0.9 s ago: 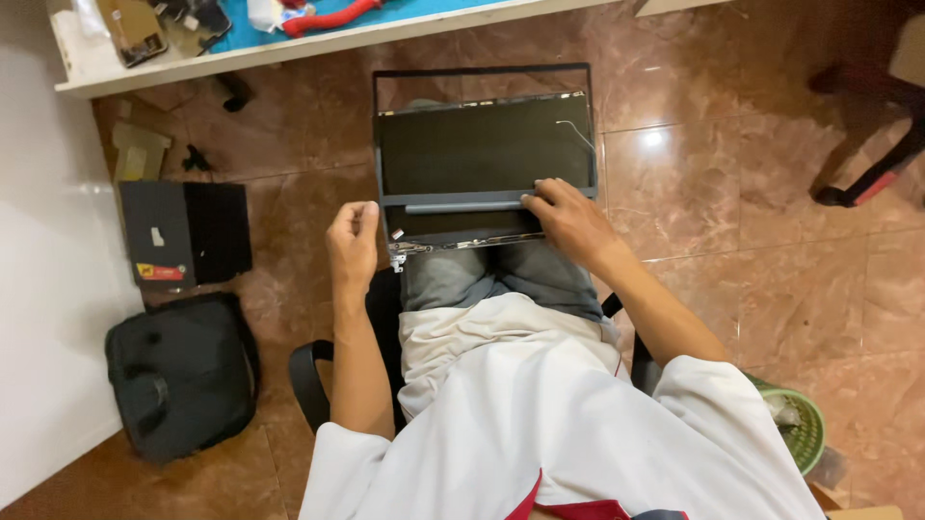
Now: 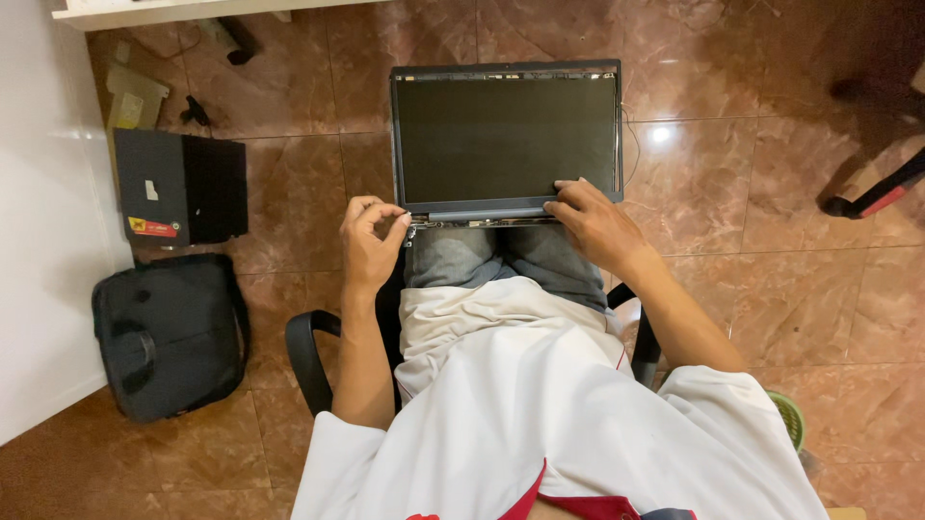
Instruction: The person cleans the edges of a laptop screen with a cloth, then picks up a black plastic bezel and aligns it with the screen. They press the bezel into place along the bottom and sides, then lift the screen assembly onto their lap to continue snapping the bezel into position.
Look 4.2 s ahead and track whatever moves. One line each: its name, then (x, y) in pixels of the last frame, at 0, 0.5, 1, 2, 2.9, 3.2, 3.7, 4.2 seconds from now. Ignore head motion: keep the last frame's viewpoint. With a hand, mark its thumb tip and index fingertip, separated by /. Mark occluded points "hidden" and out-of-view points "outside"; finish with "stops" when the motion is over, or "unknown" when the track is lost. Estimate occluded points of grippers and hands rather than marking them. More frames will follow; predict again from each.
left hand: (407, 218)/(403, 212) (427, 237)/(433, 201) (434, 228)/(435, 202) (431, 238)/(432, 192) (434, 233)/(431, 213) (511, 240)/(523, 204) (548, 220)/(554, 207) (553, 217)/(557, 201)
right hand: (561, 217)/(550, 211) (558, 215)/(550, 212) (559, 216)/(552, 210) (556, 223)/(552, 218) (553, 226)/(549, 220) (647, 181)/(655, 162) (615, 204)/(611, 190) (639, 166)/(635, 143)

